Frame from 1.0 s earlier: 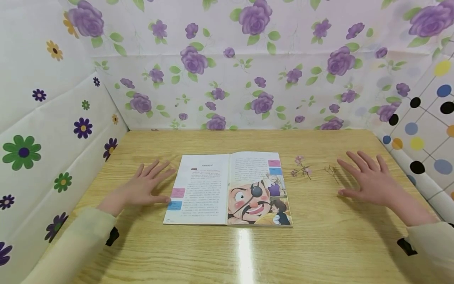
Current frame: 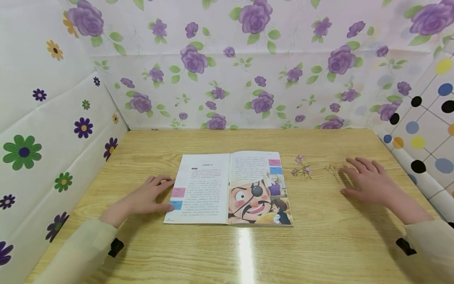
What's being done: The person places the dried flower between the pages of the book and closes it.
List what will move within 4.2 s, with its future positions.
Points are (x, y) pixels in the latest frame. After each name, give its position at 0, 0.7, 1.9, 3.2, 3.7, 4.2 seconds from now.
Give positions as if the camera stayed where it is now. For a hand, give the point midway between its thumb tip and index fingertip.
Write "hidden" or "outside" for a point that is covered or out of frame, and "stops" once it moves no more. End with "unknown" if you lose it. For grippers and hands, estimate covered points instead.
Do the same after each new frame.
right hand: (334, 179) (331, 179) (332, 173) (333, 173) (334, 174) (335, 170)

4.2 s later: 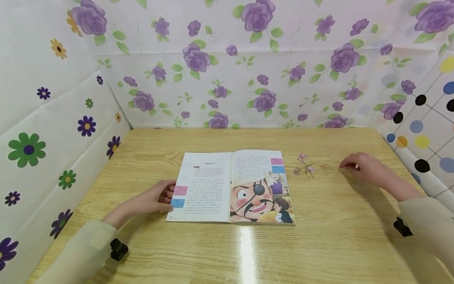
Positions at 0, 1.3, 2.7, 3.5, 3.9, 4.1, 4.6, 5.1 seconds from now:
yellowish dried flower sprig: (330, 167) (285, 153) (247, 172) (245, 175) stops
right hand: (337, 169) (293, 154) (257, 169) (253, 173) (253, 173) (253, 173) (255, 172) (259, 189)

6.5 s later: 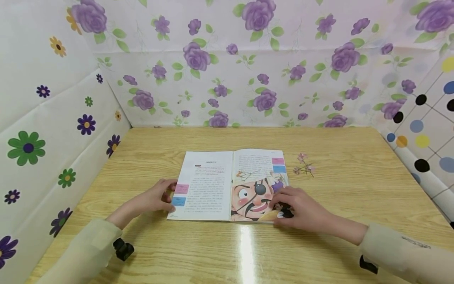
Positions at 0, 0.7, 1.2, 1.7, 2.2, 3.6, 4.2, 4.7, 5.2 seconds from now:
right hand: (267, 213) (275, 202) (277, 190) (278, 179) (277, 169) (215, 143) (191, 153) (182, 165) (183, 173)

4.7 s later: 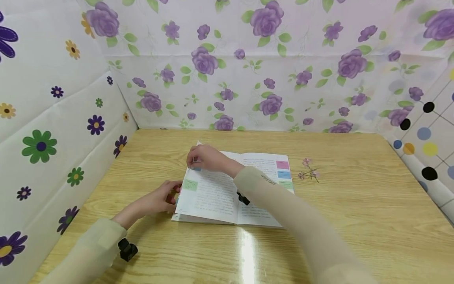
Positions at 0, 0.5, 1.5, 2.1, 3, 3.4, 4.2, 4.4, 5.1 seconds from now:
right hand: (188, 166) (188, 174) (194, 176) (196, 176) (250, 142) (279, 137) (313, 152) (315, 155) (315, 165)

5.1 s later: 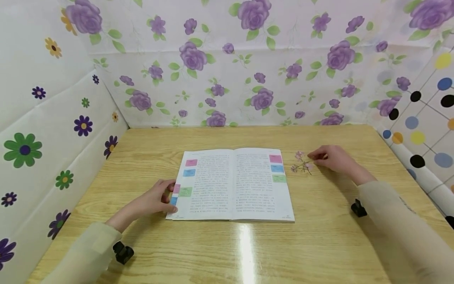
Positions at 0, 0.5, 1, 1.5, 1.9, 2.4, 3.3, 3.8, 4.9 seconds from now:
purple dried flower sprig with green stem: (299, 166) (300, 152) (299, 150) (300, 154) (284, 153) (271, 143) (244, 168) (242, 174) (247, 177)
right hand: (307, 158) (307, 158) (306, 157) (301, 151) (291, 145) (277, 135) (251, 156) (248, 163) (255, 169)

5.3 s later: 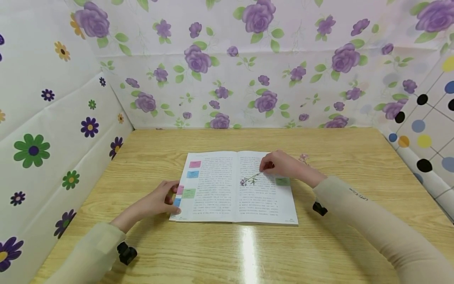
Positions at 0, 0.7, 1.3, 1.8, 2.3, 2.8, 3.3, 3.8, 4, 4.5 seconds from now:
right hand: (258, 171) (259, 168) (265, 168) (267, 181) (264, 201) (263, 211) (269, 210) (278, 208) (281, 204) (284, 192)

